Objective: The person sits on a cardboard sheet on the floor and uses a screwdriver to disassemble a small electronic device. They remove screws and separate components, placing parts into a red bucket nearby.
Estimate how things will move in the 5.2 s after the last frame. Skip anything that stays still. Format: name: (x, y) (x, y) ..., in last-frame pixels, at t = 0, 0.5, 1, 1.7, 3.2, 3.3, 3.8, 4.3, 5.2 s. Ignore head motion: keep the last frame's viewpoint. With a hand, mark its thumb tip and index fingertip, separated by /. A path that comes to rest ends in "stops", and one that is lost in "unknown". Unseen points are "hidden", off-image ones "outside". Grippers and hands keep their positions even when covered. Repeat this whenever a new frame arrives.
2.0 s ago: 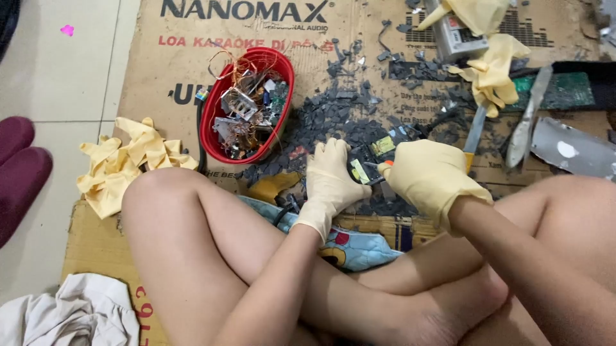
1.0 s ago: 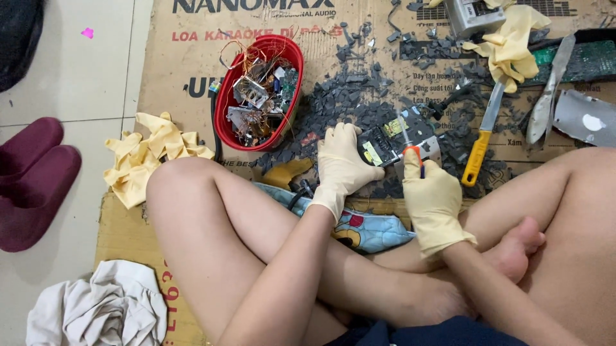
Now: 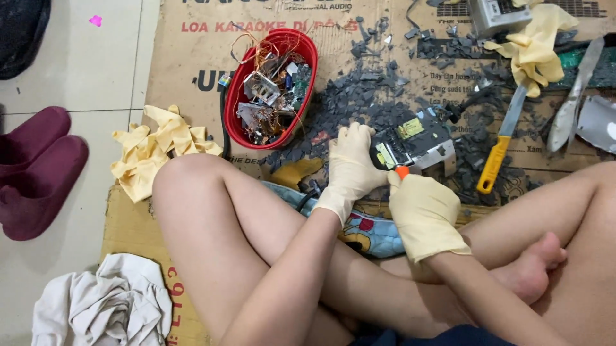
orange-handled screwdriver: (401, 172) (403, 175) (406, 163) (396, 150) (402, 156) (400, 157) (403, 149) stops
black electronic device with circuit board: (412, 142) (409, 143) (409, 138) (410, 134) (405, 131) stops
left hand: (391, 179)/(372, 133) (390, 180)/(370, 136) (393, 178)/(368, 132) (390, 164)/(363, 141) (378, 140)/(363, 140) (381, 146)/(362, 142) (393, 165)/(360, 141) (389, 156)/(359, 139) (389, 158)/(360, 138)
right hand: (379, 179)/(405, 192) (392, 176)/(413, 198) (401, 164)/(418, 181) (391, 147)/(413, 167) (401, 155)/(397, 181) (399, 154)/(396, 180) (404, 148)/(425, 173) (392, 144)/(414, 165) (389, 149)/(413, 167)

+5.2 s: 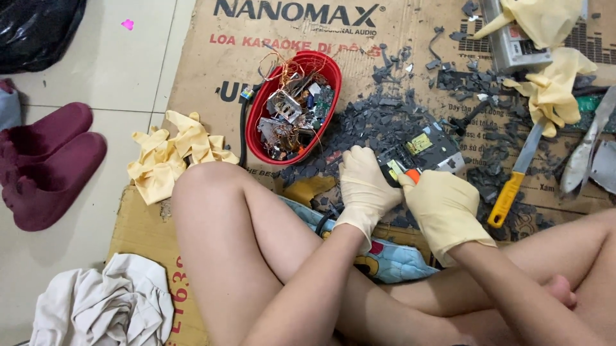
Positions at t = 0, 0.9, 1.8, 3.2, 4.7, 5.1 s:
orange-handled screwdriver: (412, 176) (414, 175) (414, 171) (422, 166) (424, 162) (456, 197)
black electronic device with circuit board: (418, 154) (419, 156) (417, 153) (423, 162) (424, 171) (424, 171)
left hand: (401, 182)/(373, 160) (401, 185)/(374, 161) (401, 185)/(370, 159) (386, 169)/(361, 146) (213, 117)/(206, 103) (401, 94)/(407, 87)
right hand: (402, 174)/(424, 194) (405, 172)/(429, 196) (405, 173)/(430, 187) (418, 171)/(434, 189) (427, 163)/(425, 202) (460, 201)/(456, 228)

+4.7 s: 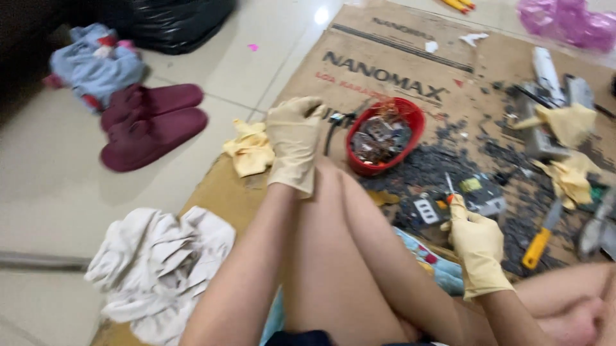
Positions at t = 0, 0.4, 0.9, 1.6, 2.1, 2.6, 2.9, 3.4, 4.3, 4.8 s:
orange-handled screwdriver: (452, 198) (470, 234) (459, 222) (434, 214) (438, 201) (437, 208) (433, 198) (437, 209) (427, 211) (422, 207)
black electronic device with circuit board: (462, 199) (462, 199) (445, 197) (438, 200) (437, 197) (439, 197) (433, 196) (441, 199) stops
left hand: (322, 110)/(320, 100) (453, 140)/(459, 136) (427, 232)/(406, 172) (425, 229)/(409, 192) (425, 227)/(411, 193) (426, 225)/(409, 192) (424, 227)/(408, 192) (428, 226)/(412, 190) (420, 227)/(407, 194) (419, 215)/(408, 193)
right hand: (456, 198)/(446, 232) (474, 236)/(465, 261) (459, 225)/(456, 228) (434, 215)/(438, 224) (438, 199)/(450, 214) (436, 210)/(436, 224) (436, 196)/(445, 209) (435, 211)/(438, 221) (427, 208)/(431, 225) (417, 204)/(418, 219)

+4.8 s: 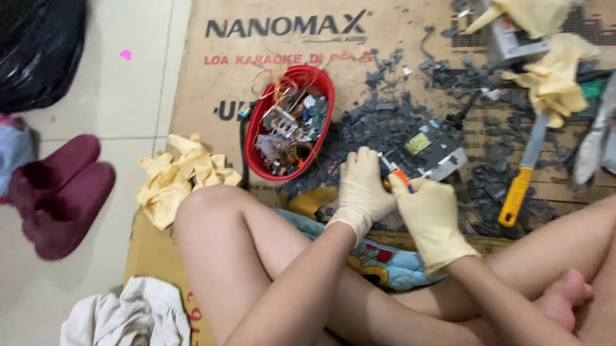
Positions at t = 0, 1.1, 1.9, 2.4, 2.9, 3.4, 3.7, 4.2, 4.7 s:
orange-handled screwdriver: (399, 178) (407, 178) (407, 171) (411, 166) (449, 169) (449, 184) (481, 203) outside (538, 175)
black electronic device with circuit board: (422, 154) (422, 154) (417, 151) (415, 150) (420, 150) (436, 151) (442, 147) (487, 143) (445, 132)
left hand: (399, 189)/(378, 166) (397, 197)/(378, 162) (400, 198)/(375, 162) (403, 195)/(374, 157) (408, 194)/(378, 155) (418, 200)/(387, 161) (429, 187)/(384, 161) (500, 158)/(480, 131) (469, 152)/(446, 155)
right hand: (391, 179)/(401, 192) (405, 180)/(413, 202) (402, 174)/(420, 193) (411, 167)/(440, 195) (444, 176)/(459, 192) (445, 197)/(459, 203) (485, 219)/(481, 222) (613, 186)/(593, 184) (529, 187)/(503, 218)

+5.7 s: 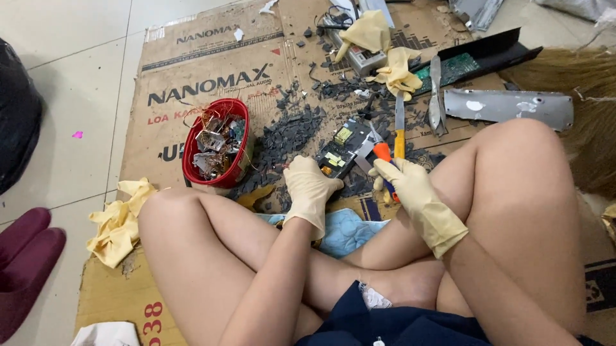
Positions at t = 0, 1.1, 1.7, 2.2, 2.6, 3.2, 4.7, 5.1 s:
orange-handled screwdriver: (382, 153) (357, 172) (365, 159) (364, 170) (364, 160) (347, 159) (354, 162) (359, 163)
left hand: (338, 186)/(312, 172) (349, 183)/(314, 165) (355, 184)/(319, 159) (350, 175)/(318, 162) (346, 176)/(320, 162) stops
right hand: (375, 161)/(377, 171) (353, 175)/(366, 177) (357, 166)/(363, 173) (360, 184)/(366, 168) (366, 162)/(373, 159) (336, 157)/(338, 156) (361, 169)/(363, 172) (362, 163)/(361, 160)

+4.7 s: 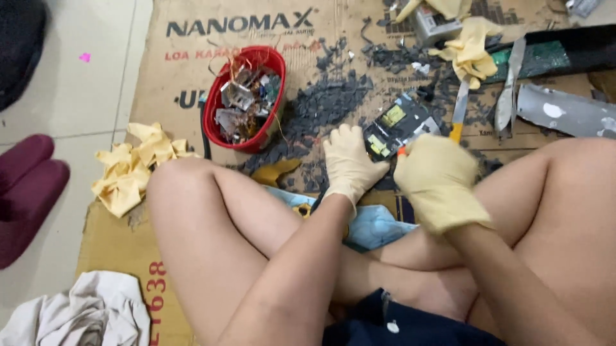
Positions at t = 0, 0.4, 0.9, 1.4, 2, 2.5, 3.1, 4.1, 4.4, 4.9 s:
orange-handled screwdriver: (402, 152) (407, 153) (413, 160) (405, 155) (401, 151) (403, 157) (406, 158) (396, 160) (397, 166) (394, 166)
right hand: (410, 162)/(408, 164) (411, 154)/(409, 149) (413, 165)/(417, 155) (404, 158)/(409, 154) (402, 154)/(405, 152) (402, 161)/(407, 153) (400, 162)/(413, 165) (391, 161)/(399, 180) (389, 168)/(402, 182) (386, 167)/(396, 184)

